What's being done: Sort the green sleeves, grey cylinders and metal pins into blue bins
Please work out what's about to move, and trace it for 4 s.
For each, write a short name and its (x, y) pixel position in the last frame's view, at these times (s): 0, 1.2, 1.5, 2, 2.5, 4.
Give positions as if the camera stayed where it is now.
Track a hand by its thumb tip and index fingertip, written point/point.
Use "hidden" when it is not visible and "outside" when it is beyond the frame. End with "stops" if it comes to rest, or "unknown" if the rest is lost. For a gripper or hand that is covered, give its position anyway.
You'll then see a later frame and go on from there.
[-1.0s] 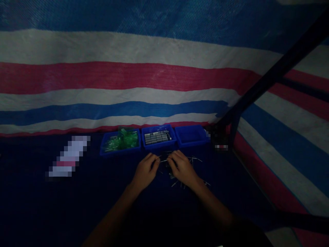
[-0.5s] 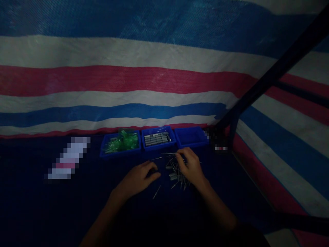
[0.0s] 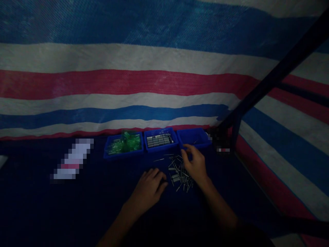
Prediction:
pile of metal pins: (180, 174) (180, 174) (180, 174) (189, 180) (163, 178) (166, 185)
metal pin: hidden (163, 171) (188, 138) hidden hidden hidden
left hand: (166, 184)/(167, 182) (158, 168)/(158, 164) (172, 171)/(168, 159) (183, 172)/(182, 161) (156, 174)/(162, 167) (151, 167)/(152, 172)
right hand: (183, 150)/(183, 145) (168, 171)/(167, 174) (192, 140)/(194, 134) (188, 195)/(185, 161) (157, 184)/(154, 161) (159, 169)/(160, 172)

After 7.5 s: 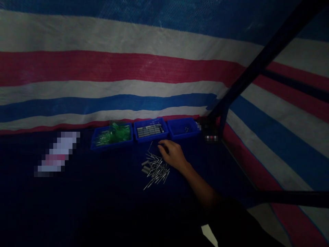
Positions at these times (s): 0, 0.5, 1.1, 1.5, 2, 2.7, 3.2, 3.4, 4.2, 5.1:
metal pin: (151, 145) (151, 145) (149, 147) (154, 152) (177, 129) hidden hidden hidden hidden hidden
metal pin: hidden hidden hidden hidden hidden (152, 154) (164, 137) (181, 124) hidden hidden
metal pin: hidden hidden hidden hidden hidden hidden hidden (138, 160) (153, 153) hidden
right hand: (159, 146)/(158, 144) (159, 143)/(156, 142) (156, 145)/(154, 147) (159, 153)/(158, 154) (179, 128)/(182, 130) (156, 155)/(154, 153) (169, 139)/(168, 139) (185, 128)/(185, 127) (157, 154)/(156, 156) (170, 139)/(173, 133)

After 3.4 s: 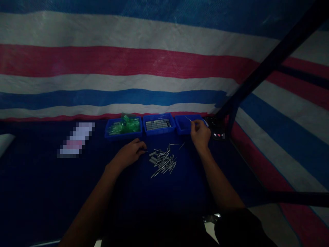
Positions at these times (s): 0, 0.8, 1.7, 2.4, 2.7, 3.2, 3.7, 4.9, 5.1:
metal pin: (145, 151) (160, 144) hidden hidden hidden hidden hidden hidden hidden
metal pin: hidden hidden hidden hidden hidden (159, 145) (173, 133) hidden hidden
left hand: (142, 151)/(146, 150) (158, 146)/(159, 143) (155, 151)/(157, 150) (153, 147)/(155, 147) (156, 152)/(158, 151) (154, 145)/(155, 147) (153, 147)/(154, 143) (156, 145)/(159, 144) (158, 142)/(161, 139)
right hand: (192, 123)/(192, 123) (165, 145)/(163, 147) (177, 133)/(180, 128) (164, 144)/(162, 139) (162, 146)/(159, 139) (164, 146)/(162, 145) (179, 133)/(176, 136) (163, 147)/(161, 148) (170, 140)/(168, 143)

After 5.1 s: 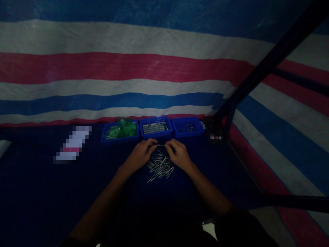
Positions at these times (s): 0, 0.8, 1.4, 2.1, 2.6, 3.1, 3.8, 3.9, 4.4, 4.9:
metal pin: (160, 145) (160, 147) (187, 131) hidden hidden hidden hidden hidden hidden hidden
metal pin: hidden hidden hidden (159, 148) (179, 126) hidden hidden hidden hidden hidden
left hand: (155, 146)/(158, 143) (155, 146)/(155, 149) (156, 152)/(157, 152) (156, 147)/(157, 150) (155, 151)/(157, 148) (155, 149)/(157, 151) (155, 148)/(158, 144) (156, 148)/(158, 142) (164, 155)/(164, 157) (156, 147)/(154, 149)
right hand: (167, 144)/(165, 147) (165, 148)/(163, 149) (185, 132)/(188, 128) (163, 149)/(161, 148) (182, 130)/(182, 128) (162, 151)/(159, 152) (164, 149)/(162, 149) (167, 144)/(165, 145) (177, 140)/(170, 140) (159, 153)/(158, 152)

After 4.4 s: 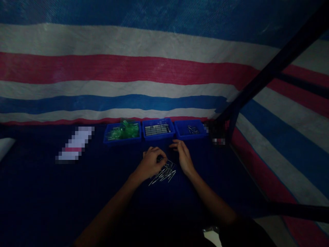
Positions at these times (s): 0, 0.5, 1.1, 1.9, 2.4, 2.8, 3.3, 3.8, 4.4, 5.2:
metal pin: hidden (160, 152) (173, 135) hidden hidden hidden hidden hidden hidden hidden
metal pin: hidden hidden hidden hidden hidden hidden hidden (167, 145) (186, 130) hidden
left hand: (166, 158)/(166, 160) (158, 150)/(156, 151) (157, 149)/(158, 150) (156, 149)/(158, 151) (156, 149)/(157, 152) (161, 153)/(163, 151) (157, 153)/(158, 154) (163, 142)/(166, 140) (171, 166)/(171, 167) (168, 148)/(169, 147)
right hand: (179, 143)/(173, 143) (161, 156)/(160, 154) (178, 138)/(177, 137) (164, 152)/(162, 153) (164, 152)/(163, 152) (185, 127)/(188, 122) (166, 150)/(164, 149) (170, 148)/(168, 148) (188, 133)/(190, 132) (174, 146)/(172, 148)

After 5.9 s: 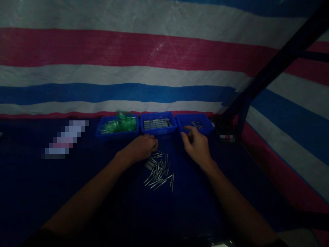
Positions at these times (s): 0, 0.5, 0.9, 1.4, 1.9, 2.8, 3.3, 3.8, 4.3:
metal pin: hidden (163, 142) (194, 127) hidden hidden hidden hidden hidden hidden
grey cylinder: hidden hidden hidden (150, 164) (150, 164) (150, 164) (152, 165) (159, 120) hidden
grey cylinder: hidden hidden hidden (148, 169) (148, 169) (148, 169) (149, 166) (150, 164) (152, 163)
left hand: (153, 147)/(154, 151) (159, 139)/(163, 136) (153, 156)/(154, 155) (147, 145)/(146, 146) (154, 147)/(158, 145) (146, 172)/(148, 167) (148, 162)/(150, 168) (147, 168)/(150, 164) (149, 161)/(151, 169)
right hand: (182, 134)/(182, 129) (167, 145)/(166, 145) (193, 128)/(196, 124) (167, 143)/(166, 139) (163, 149)/(162, 145) (160, 153)/(160, 147) (152, 167)/(148, 164) (158, 121)/(156, 117) (153, 168)/(149, 162)

